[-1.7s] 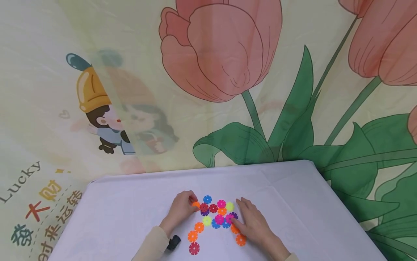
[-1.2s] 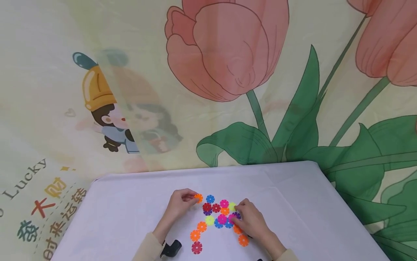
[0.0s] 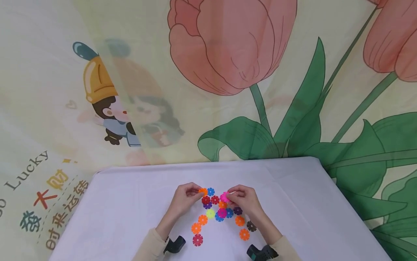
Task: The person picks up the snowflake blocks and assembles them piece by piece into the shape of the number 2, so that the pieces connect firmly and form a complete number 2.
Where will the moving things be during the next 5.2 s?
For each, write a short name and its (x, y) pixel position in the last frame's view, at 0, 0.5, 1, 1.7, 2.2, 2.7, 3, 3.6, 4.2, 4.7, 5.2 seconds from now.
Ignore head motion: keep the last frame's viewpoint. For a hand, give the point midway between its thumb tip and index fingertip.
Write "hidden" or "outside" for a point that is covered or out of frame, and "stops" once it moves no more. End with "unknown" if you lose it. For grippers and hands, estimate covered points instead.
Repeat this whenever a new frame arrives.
orange snowflake block: (203, 191) (207, 192) (208, 194) (198, 193) (196, 193) (197, 192) (197, 191) (198, 190) (198, 188) (200, 191) (190, 184)
pink snowflake block: (225, 196) (214, 194) (214, 197) (206, 193) (203, 191) (205, 191) (206, 190) (206, 189) (206, 188) (206, 190) (196, 184)
pink snowflake block: hidden hidden hidden hidden (225, 199) (220, 193) (214, 189) (215, 187) (213, 189) (211, 190) (204, 183)
left hand: (203, 194) (206, 195) (210, 197) (206, 193) (203, 192) (203, 190) (204, 189) (206, 189) (206, 189) (210, 191) (202, 183)
right hand: (226, 194) (215, 190) (215, 192) (213, 194) (220, 200) (219, 193) (214, 188) (215, 187) (213, 189) (211, 190) (218, 183)

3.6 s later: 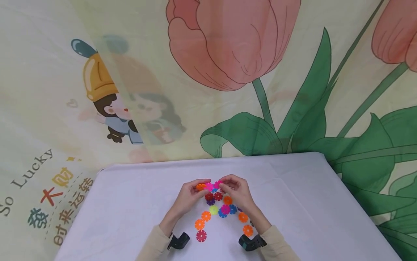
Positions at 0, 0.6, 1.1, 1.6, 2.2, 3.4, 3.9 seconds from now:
orange snowflake block: (201, 187) (201, 185) (203, 188) (192, 181) (197, 181) (194, 181) (197, 184)
pink snowflake block: (209, 186) (209, 185) (209, 187) (199, 181) (203, 182) (201, 180) (203, 183)
pink snowflake block: (218, 184) (215, 186) (214, 187) (207, 180) (210, 182) stops

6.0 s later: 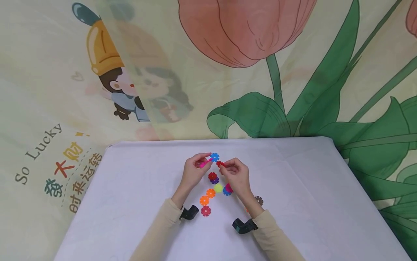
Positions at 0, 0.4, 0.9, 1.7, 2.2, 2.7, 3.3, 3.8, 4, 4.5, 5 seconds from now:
blue snowflake block: (215, 157) (214, 157) (215, 158) (215, 161) (217, 165) (215, 164) (216, 166) (216, 168) (213, 163) stops
left hand: (211, 158) (211, 158) (210, 159) (212, 161) (214, 166) (212, 164) (214, 167) (215, 167) (211, 163) stops

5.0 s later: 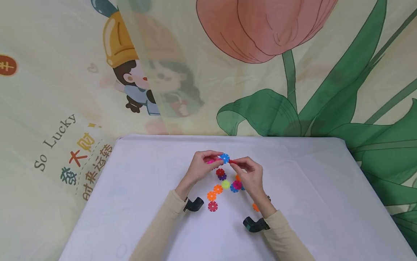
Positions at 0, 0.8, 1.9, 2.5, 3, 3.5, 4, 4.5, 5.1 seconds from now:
orange snowflake block: hidden hidden hidden (203, 181) hidden hidden hidden (197, 184) (204, 190)
pink snowflake block: (210, 161) (210, 160) (211, 165) (208, 176) hidden hidden hidden (202, 179) (206, 182)
blue snowflake block: (225, 158) (225, 157) (225, 163) (214, 160) (214, 160) (213, 161) (214, 161) (207, 163) (208, 165)
red snowflake block: (232, 162) (233, 159) (232, 165) (223, 159) (223, 161) (223, 161) (224, 163) (215, 162) (215, 162)
orange snowflake block: (238, 178) (238, 178) hidden (240, 176) (235, 163) (231, 164) (230, 166) (222, 162) (222, 161)
pink snowflake block: (237, 185) (237, 185) (237, 185) (237, 185) (237, 185) (237, 185) (237, 185) (236, 185) (235, 164)
right hand: (231, 163) (233, 162) (230, 167) (240, 178) (234, 159) (232, 160) (230, 162) (233, 185) (233, 165)

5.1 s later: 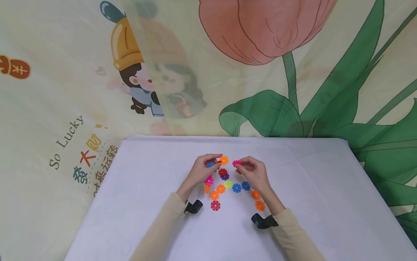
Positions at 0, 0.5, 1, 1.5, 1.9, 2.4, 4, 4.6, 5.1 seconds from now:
orange snowflake block: (224, 160) (226, 164) (226, 169) (226, 166) (224, 166) (224, 166) (220, 162) (224, 157) (224, 159)
pink snowflake block: (237, 163) (235, 163) (234, 167) (234, 165) (233, 165) (233, 164) (252, 153) (233, 161) (231, 163)
left hand: (222, 161) (225, 165) (226, 169) (225, 168) (224, 166) (225, 168) (221, 161) (225, 156) (225, 158)
right hand: (235, 165) (233, 164) (231, 168) (232, 167) (231, 166) (231, 166) (247, 157) (233, 163) (230, 165)

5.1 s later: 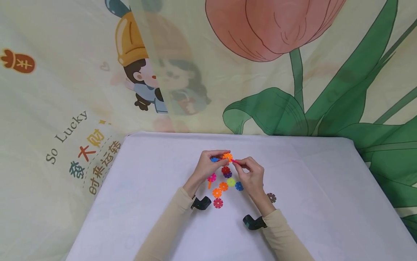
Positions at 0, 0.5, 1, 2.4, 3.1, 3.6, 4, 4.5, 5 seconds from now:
orange snowflake block: (210, 185) (206, 185) (208, 191) (207, 192) (205, 189) (204, 189) (205, 192) stops
pink snowflake block: (212, 178) (208, 177) (207, 183) (206, 183) (205, 181) (203, 181) (205, 183) stops
blue snowflake block: (214, 159) (210, 158) (207, 171) (208, 172) hidden hidden hidden hidden hidden
orange snowflake block: (227, 157) (222, 155) (214, 157) (214, 159) stops
pink snowflake block: (235, 162) (228, 159) (222, 158) (224, 161) (226, 161) (220, 158) (220, 159) stops
red snowflake block: (225, 170) (225, 170) (226, 170) (231, 165) (231, 166) (227, 160) stops
yellow-green snowflake block: (255, 175) (255, 175) (255, 175) hidden hidden (253, 173) (257, 173) (239, 162) (236, 164)
left hand: (229, 156) (224, 155) (217, 157) (222, 162) (226, 163) (221, 160) (221, 162) stops
right hand: (233, 163) (232, 164) (224, 173) (229, 161) (230, 160) (246, 168) (252, 173) (238, 163) (235, 165)

